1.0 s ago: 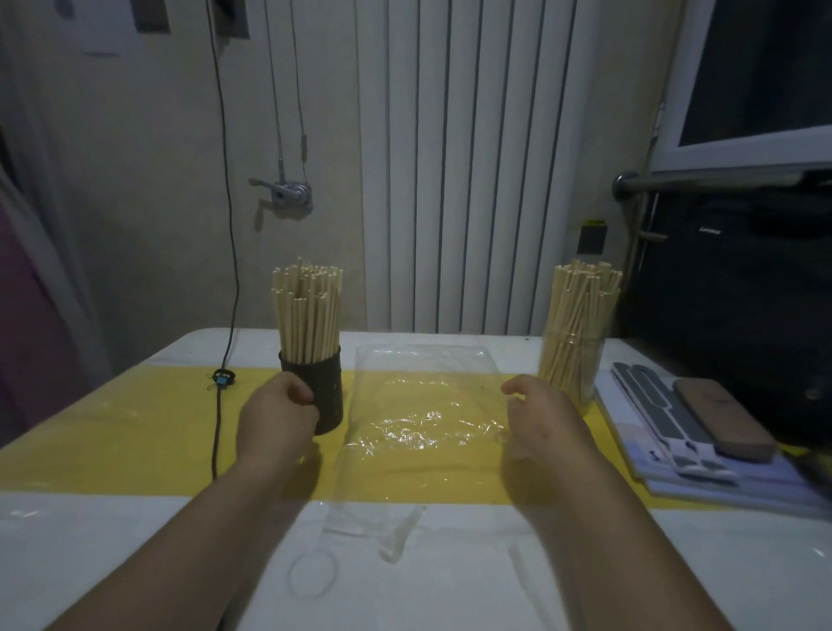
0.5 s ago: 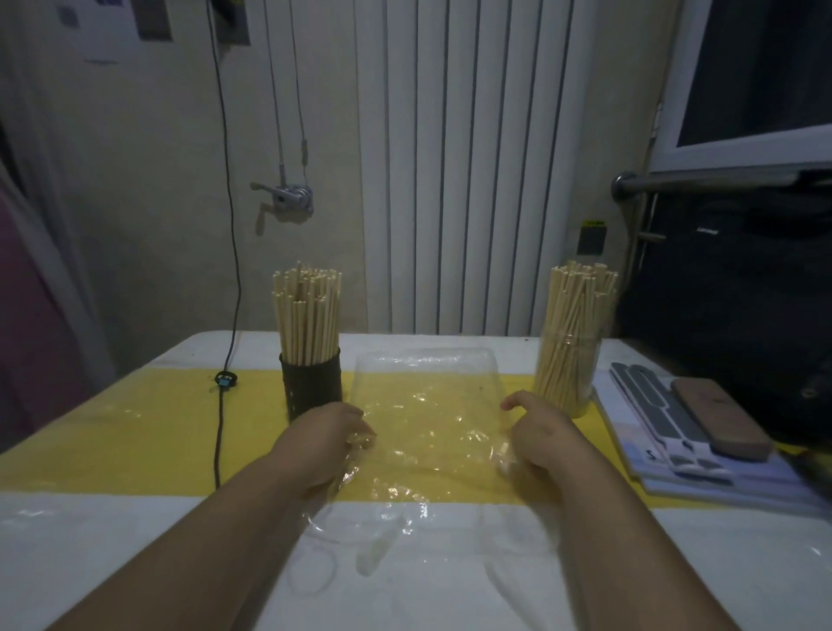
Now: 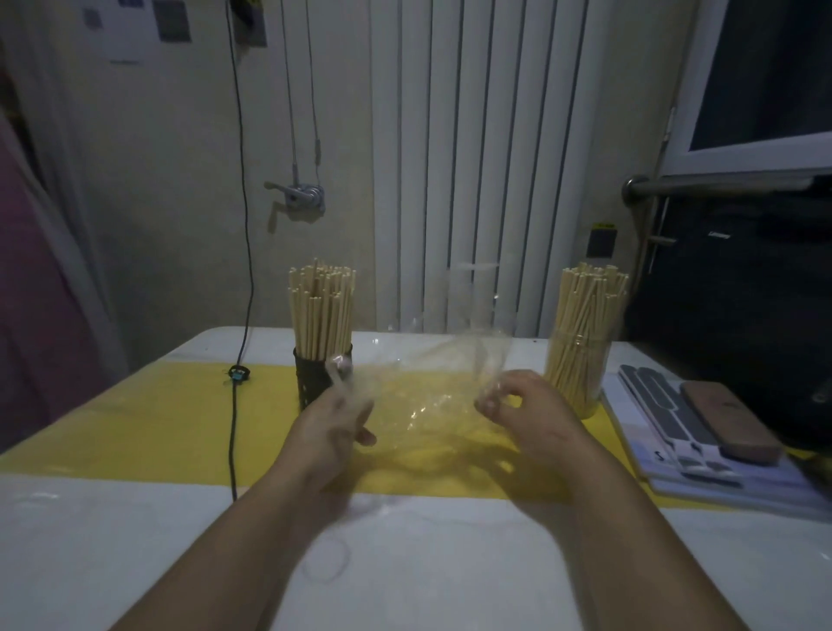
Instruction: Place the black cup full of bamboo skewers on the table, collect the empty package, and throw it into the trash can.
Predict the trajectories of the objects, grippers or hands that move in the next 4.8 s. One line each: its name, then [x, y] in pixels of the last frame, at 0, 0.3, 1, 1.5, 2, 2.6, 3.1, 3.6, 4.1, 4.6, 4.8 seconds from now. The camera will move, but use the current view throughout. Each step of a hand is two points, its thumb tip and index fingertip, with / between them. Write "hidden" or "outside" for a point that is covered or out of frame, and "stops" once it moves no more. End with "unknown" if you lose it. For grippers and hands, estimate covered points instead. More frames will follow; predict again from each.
clear plastic package: [422, 384] [420, 390] [399, 348] [418, 354] [377, 362] [427, 355] [490, 370] [674, 427] outside outside hidden
left hand: [371, 387]/[370, 398] [381, 418]/[365, 425] [369, 402]/[348, 349] [394, 378]/[388, 341] [361, 380]/[357, 359] [403, 395]/[401, 345] [402, 367]/[396, 325] [539, 399]/[537, 355] outside outside outside
right hand: [471, 401]/[487, 412] [477, 401]/[500, 421] [414, 405]/[420, 354] [423, 375]/[414, 370] [396, 373]/[416, 346] [430, 386]/[427, 393] [496, 393]/[491, 407] [655, 469]/[698, 539] outside outside outside

